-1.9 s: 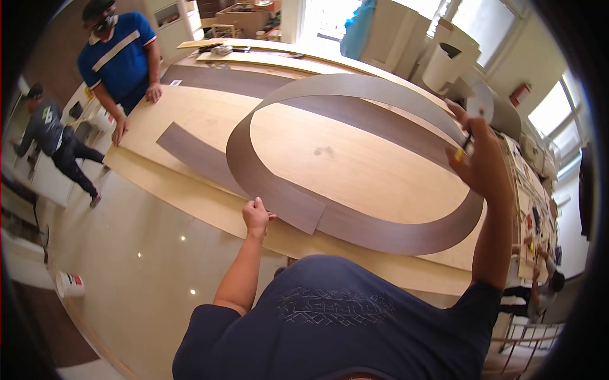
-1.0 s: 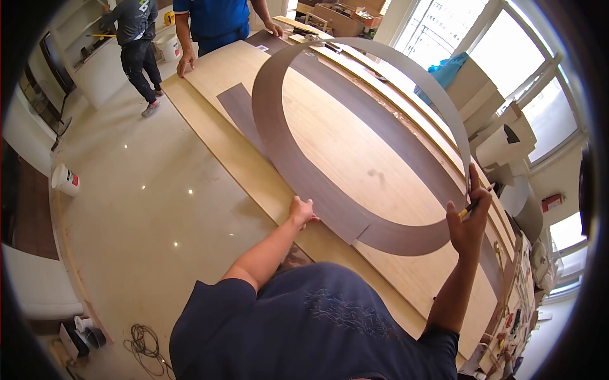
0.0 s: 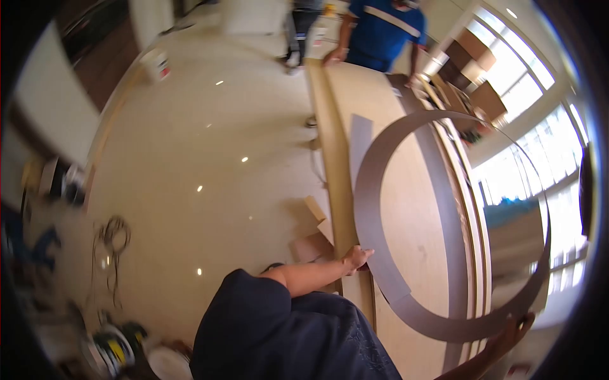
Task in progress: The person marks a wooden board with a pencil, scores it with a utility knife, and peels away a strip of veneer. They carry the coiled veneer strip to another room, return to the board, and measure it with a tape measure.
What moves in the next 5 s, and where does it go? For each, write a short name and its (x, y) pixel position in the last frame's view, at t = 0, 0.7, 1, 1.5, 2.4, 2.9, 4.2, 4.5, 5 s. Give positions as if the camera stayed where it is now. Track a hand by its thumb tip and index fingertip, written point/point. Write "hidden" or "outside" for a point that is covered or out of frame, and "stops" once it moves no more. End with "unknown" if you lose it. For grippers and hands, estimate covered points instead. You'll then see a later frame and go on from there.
coiled brown veneer strip: (369, 223) (213, 290) (158, 305) (119, 307) (70, 279) (45, 284) hidden hidden hidden
yellow and black pencil: (521, 324) (456, 254) (318, 226) hidden hidden hidden hidden hidden hidden
left hand: (376, 250)/(376, 252) (248, 293)/(249, 286) (185, 308)/(183, 301) (136, 317)/(132, 312) (70, 330)/(72, 332) (39, 311)/(40, 312) unknown
right hand: (514, 319)/(526, 310) (439, 260)/(450, 243) (306, 239)/(308, 218) (175, 194)/(175, 181) (114, 241)/(117, 232) (118, 218)/(128, 217) (20, 202)/(21, 200) unknown

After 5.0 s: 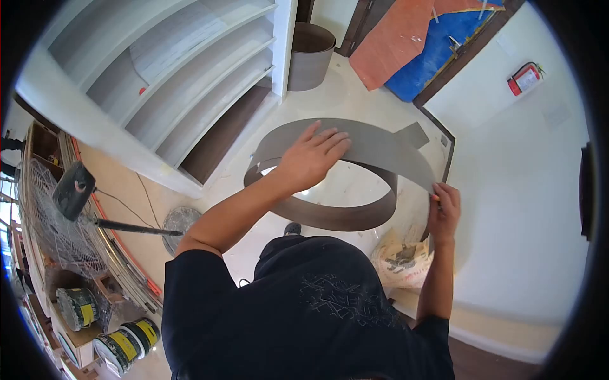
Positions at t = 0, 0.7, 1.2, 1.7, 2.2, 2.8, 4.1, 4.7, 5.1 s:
coiled brown veneer strip: (357, 141) (398, 33) (383, 15) (351, 21) (327, 10) (317, 33) (309, 61) (327, 41) hidden
yellow and black pencil: (435, 197) (484, 94) (434, 44) (397, 18) (343, 11) (323, 26) (361, 36) (347, 26) (328, 46)
left hand: (327, 156)/(347, 142) (374, 27)/(383, 17) (351, 13)/(349, 7) outside outside (282, 21)/(279, 22) (291, 54)/(287, 56) (350, 81)/(350, 86) (392, 96)/(392, 100)
right hand: (433, 196)/(436, 186) (479, 86)/(477, 86) (454, 44)/(453, 45) (392, 15)/(392, 18) (339, 9)/(340, 13) (321, 26)/(323, 28) (359, 36)/(359, 39) (348, 28)/(350, 29) (333, 47)/(332, 49)

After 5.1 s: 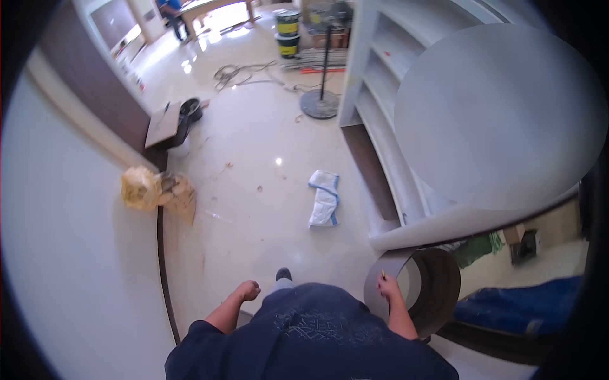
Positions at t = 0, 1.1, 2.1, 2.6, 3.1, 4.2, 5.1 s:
yellow and black pencil: (383, 275) (242, 72) (252, 22) (259, 11) outside outside outside
left hand: (258, 289)/(257, 288) (196, 179)/(197, 183) (210, 58)/(209, 61) (227, 19)/(227, 21) (228, 20)/(226, 21) outside outside
right hand: (378, 280)/(377, 280) (243, 72)/(244, 74) (252, 22)/(253, 24) (257, 11)/(257, 13) outside/(264, 1) outside outside

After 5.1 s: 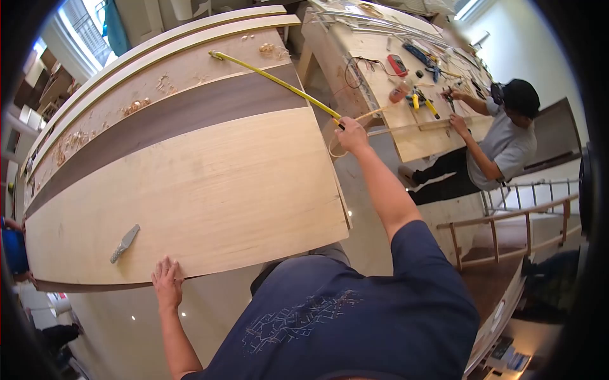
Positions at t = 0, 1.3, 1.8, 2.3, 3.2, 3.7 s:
yellow and black pencil: (340, 124) hidden hidden hidden (323, 242) (323, 218)
yellow tape measure: (278, 82) hidden hidden hidden (311, 253) (348, 267)

